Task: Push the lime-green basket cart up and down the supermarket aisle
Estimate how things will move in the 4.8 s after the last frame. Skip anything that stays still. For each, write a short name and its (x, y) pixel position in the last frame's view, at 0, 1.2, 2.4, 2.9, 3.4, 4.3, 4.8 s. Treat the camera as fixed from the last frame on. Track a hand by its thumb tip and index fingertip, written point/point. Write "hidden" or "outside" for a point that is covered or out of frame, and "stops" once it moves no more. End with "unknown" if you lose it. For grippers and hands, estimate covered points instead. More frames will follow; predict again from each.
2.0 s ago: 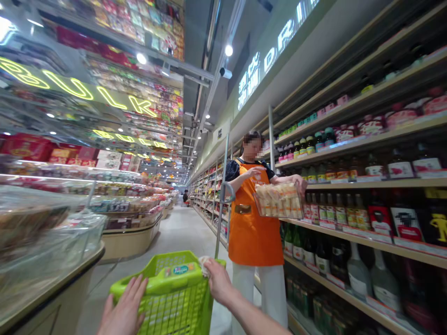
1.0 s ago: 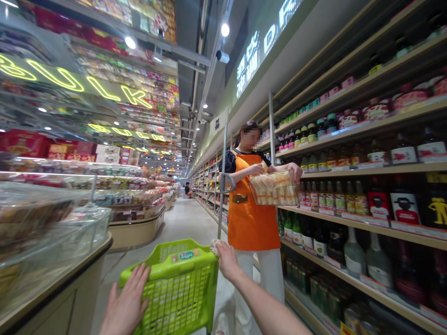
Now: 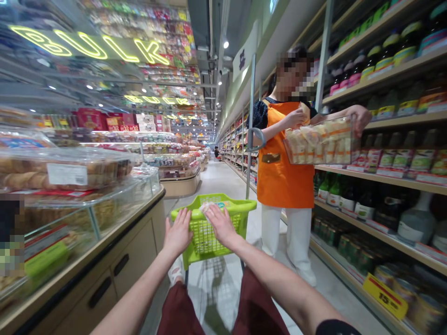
lime-green basket cart: (212, 229) (212, 227) (214, 229) (214, 228) (214, 230) (210, 209) (204, 202)
small white patterned cloth: (207, 208) (204, 207) (206, 212) (199, 213) (201, 214) (205, 216) (220, 218)
left hand: (188, 230)/(191, 212) (209, 218)/(200, 198) (200, 218)/(206, 207) (195, 218)/(200, 208) unknown
right hand: (216, 224)/(205, 212) (208, 204)/(200, 206) (227, 212)/(224, 204) (228, 214)/(223, 205) (228, 215)/(223, 206) (243, 198)/(241, 197) (250, 199)/(247, 195)

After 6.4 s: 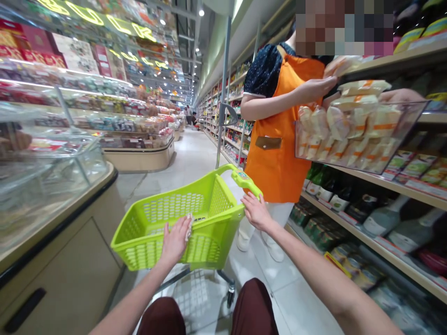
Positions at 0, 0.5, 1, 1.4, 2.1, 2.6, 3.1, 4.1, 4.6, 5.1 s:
lime-green basket cart: (183, 223) (184, 201) (191, 204) (193, 203) (192, 211) (193, 211) (195, 210) (191, 203) (187, 205) (193, 206)
small white patterned cloth: (189, 227) (238, 210) (207, 219) (222, 214) (247, 193) (230, 202) (242, 192) (240, 193) (241, 194) (243, 189)
left hand: (186, 232)/(194, 218) (229, 214)/(239, 204) (201, 223)/(212, 211) (214, 217)/(224, 207) (245, 213)/(241, 191) (214, 219)/(214, 216) (214, 219)/(215, 217) unknown
right hand: (246, 210)/(240, 200) (249, 213)/(240, 195) (248, 215)/(238, 198) (246, 213)/(239, 199) (251, 200)/(251, 186) (234, 216)/(224, 207) (252, 191)/(243, 189) (248, 198)/(239, 192) (247, 196)/(239, 190) (250, 193)/(242, 186)

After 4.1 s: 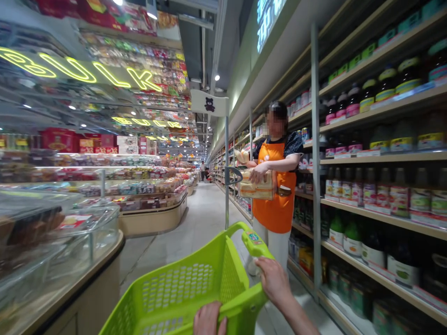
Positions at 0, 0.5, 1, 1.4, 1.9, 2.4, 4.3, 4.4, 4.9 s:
lime-green basket cart: (192, 293) (188, 294) (195, 297) (202, 300) (196, 313) (194, 313) (184, 304) (183, 307) (185, 312)
small white patterned cloth: (256, 265) (257, 266) (258, 259) (261, 254) (263, 255) (261, 253) (257, 260) stops
right hand: (266, 272)/(255, 263) (266, 270)/(254, 261) (268, 264)/(257, 253) (272, 263)/(258, 249) (266, 256)/(261, 249) (268, 257)/(264, 249) (265, 267)/(255, 257) stops

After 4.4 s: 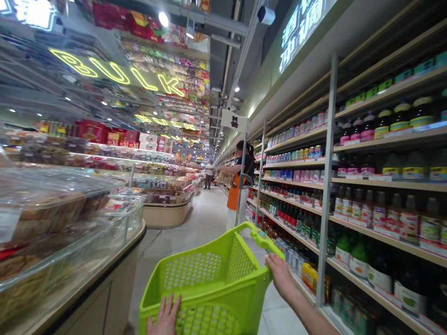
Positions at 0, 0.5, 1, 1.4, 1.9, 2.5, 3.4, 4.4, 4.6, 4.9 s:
lime-green basket cart: (210, 285) (212, 289) (210, 287) (208, 284) (208, 295) (211, 292) (211, 289) (212, 297) (209, 294) (208, 296)
small white patterned cloth: (267, 262) (269, 262) (269, 262) (261, 263) (242, 268) (242, 273) (258, 322) (241, 297) (233, 323) (231, 272)
left hand: outside/(179, 298) outside/(180, 298) outside/(180, 296) outside/(179, 296) outside/(178, 299) outside/(177, 299) (209, 324)/(214, 292) outside/(202, 296) outside/(199, 295) outside/(188, 299)
right hand: (276, 268)/(266, 259) (275, 268)/(267, 259) (278, 270)/(267, 259) (266, 276)/(257, 265) (252, 278)/(241, 271) (249, 289)/(240, 278) outside/(257, 322) (251, 327)/(238, 302) outside/(225, 333) (241, 301)/(231, 279)

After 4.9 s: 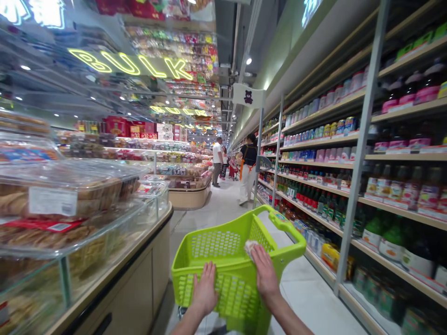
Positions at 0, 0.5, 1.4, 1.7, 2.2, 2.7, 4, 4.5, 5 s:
lime-green basket cart: (230, 265) (233, 265) (242, 267) (243, 270) (238, 275) (241, 283) (242, 280) (239, 276) (243, 274)
small white patterned cloth: (251, 248) (235, 303) (189, 277) (210, 319) (242, 306) (262, 274) (313, 249) (288, 249) (243, 288)
left hand: (210, 298)/(213, 266) (202, 302)/(206, 271) (166, 311)/(180, 278) (166, 316)/(180, 282) (196, 317)/(210, 280) (215, 318)/(221, 280) (239, 309)/(239, 274) (218, 310)/(219, 276) (199, 315)/(201, 281)
right hand: (261, 272)/(250, 253) (242, 320)/(230, 309) (191, 298)/(183, 288) outside/(202, 334) (246, 322)/(236, 312) (277, 296)/(258, 279) (319, 270)/(307, 249) (297, 275)/(285, 255) (250, 317)/(238, 302)

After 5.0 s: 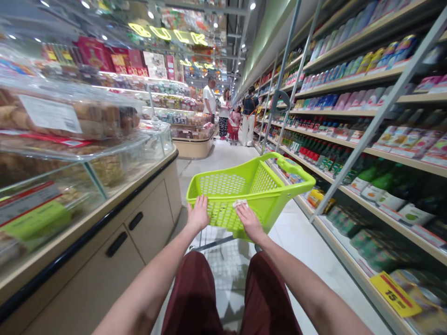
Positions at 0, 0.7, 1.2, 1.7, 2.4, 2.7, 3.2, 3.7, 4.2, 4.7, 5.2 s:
small white patterned cloth: (240, 204) (204, 217) (223, 212) (238, 200) (257, 210) (267, 196) (269, 213) (277, 201) (272, 188) (232, 204) (189, 195)
left hand: (206, 216)/(206, 198) (182, 220)/(192, 202) (203, 217)/(208, 199) (220, 213)/(227, 197) (235, 217)/(239, 199) (240, 215)/(244, 197) (244, 216)/(248, 198) (246, 216)/(249, 202) (227, 216)/(229, 197) (235, 210)/(234, 207) (192, 206)/(180, 194)
right hand: (244, 219)/(235, 212) (204, 230)/(200, 226) (226, 224)/(220, 218) (242, 215)/(234, 206) (261, 222)/(254, 214) (274, 212)/(265, 201) (278, 225)/(268, 215) (280, 218)/(274, 205) (275, 205)/(267, 191) (241, 206)/(237, 203) (251, 192)/(248, 187)

